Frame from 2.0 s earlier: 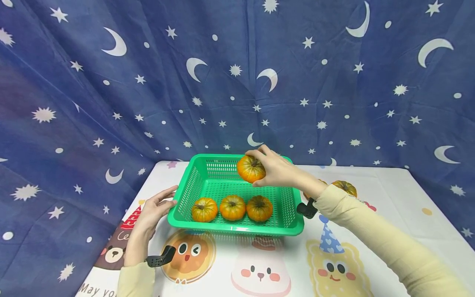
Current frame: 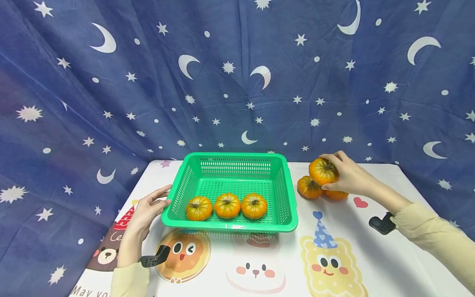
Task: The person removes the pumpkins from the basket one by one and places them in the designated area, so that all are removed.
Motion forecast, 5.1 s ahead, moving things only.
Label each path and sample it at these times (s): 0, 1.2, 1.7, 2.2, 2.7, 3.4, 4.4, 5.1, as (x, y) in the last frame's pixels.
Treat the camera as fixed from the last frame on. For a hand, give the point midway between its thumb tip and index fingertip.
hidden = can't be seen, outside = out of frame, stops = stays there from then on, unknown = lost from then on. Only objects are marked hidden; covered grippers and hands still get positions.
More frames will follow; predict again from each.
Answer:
small orange pumpkin: (324, 172) (360, 183) (365, 185) (364, 188) stops
right hand: (320, 173) (356, 184) (362, 186) (363, 189) (360, 190) (360, 189) (359, 180) (338, 172)

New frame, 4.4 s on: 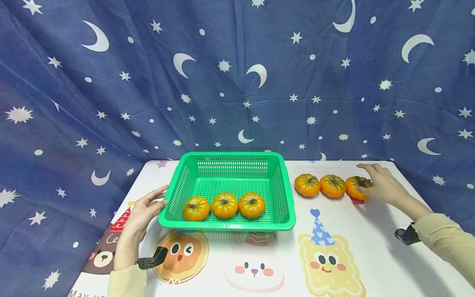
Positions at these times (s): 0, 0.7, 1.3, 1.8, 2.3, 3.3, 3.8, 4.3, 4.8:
right hand: (356, 178) (334, 169) (313, 170) (296, 173) (279, 182) (257, 199) (250, 204) (249, 205) (248, 207)

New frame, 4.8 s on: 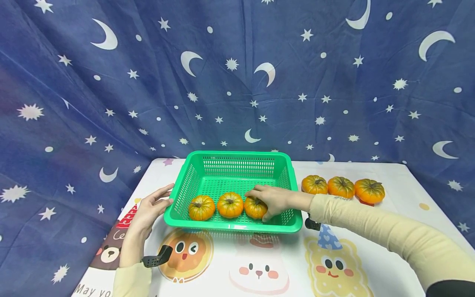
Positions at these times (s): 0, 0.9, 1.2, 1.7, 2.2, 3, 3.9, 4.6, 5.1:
small orange pumpkin: (256, 207) (258, 201) (260, 199) (270, 196) (290, 196) (314, 200) (323, 210) stops
right hand: (253, 208) (254, 203) (256, 200) (266, 198) (285, 197) (309, 201) (318, 211) stops

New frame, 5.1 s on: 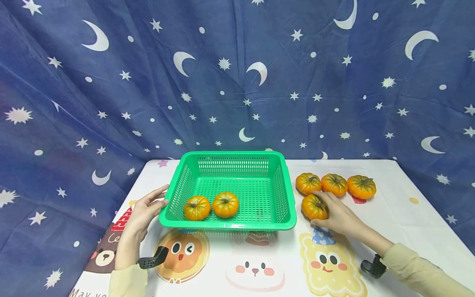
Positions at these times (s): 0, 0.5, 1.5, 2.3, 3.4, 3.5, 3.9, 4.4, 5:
right hand: (311, 207) (311, 205) (312, 204) (317, 189) (281, 178) (276, 178) (260, 180) (245, 182) (229, 188)

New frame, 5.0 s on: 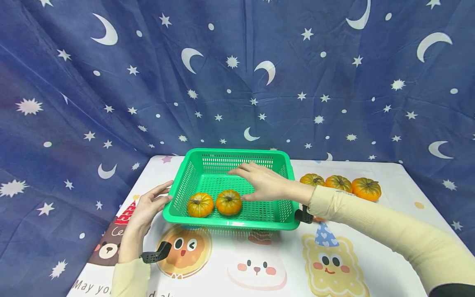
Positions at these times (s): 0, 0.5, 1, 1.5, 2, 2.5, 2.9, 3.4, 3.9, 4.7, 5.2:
small orange pumpkin: (229, 203) (229, 203) (229, 203) (227, 203) (227, 205) (227, 204) (228, 204) (232, 199) (241, 197) (270, 198) (287, 197)
right hand: (234, 187) (226, 196) (222, 201) (222, 204) (223, 206) (223, 207) (224, 206) (228, 203) (236, 201) (263, 201) (281, 199)

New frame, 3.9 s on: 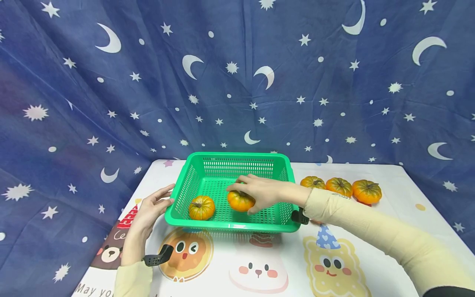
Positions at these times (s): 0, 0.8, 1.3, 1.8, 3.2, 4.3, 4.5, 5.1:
small orange pumpkin: (241, 199) (270, 199) (287, 198) (304, 198) (342, 205) (347, 209) stops
right hand: (237, 203) (264, 203) (281, 200) (297, 200) (334, 207) (340, 210) stops

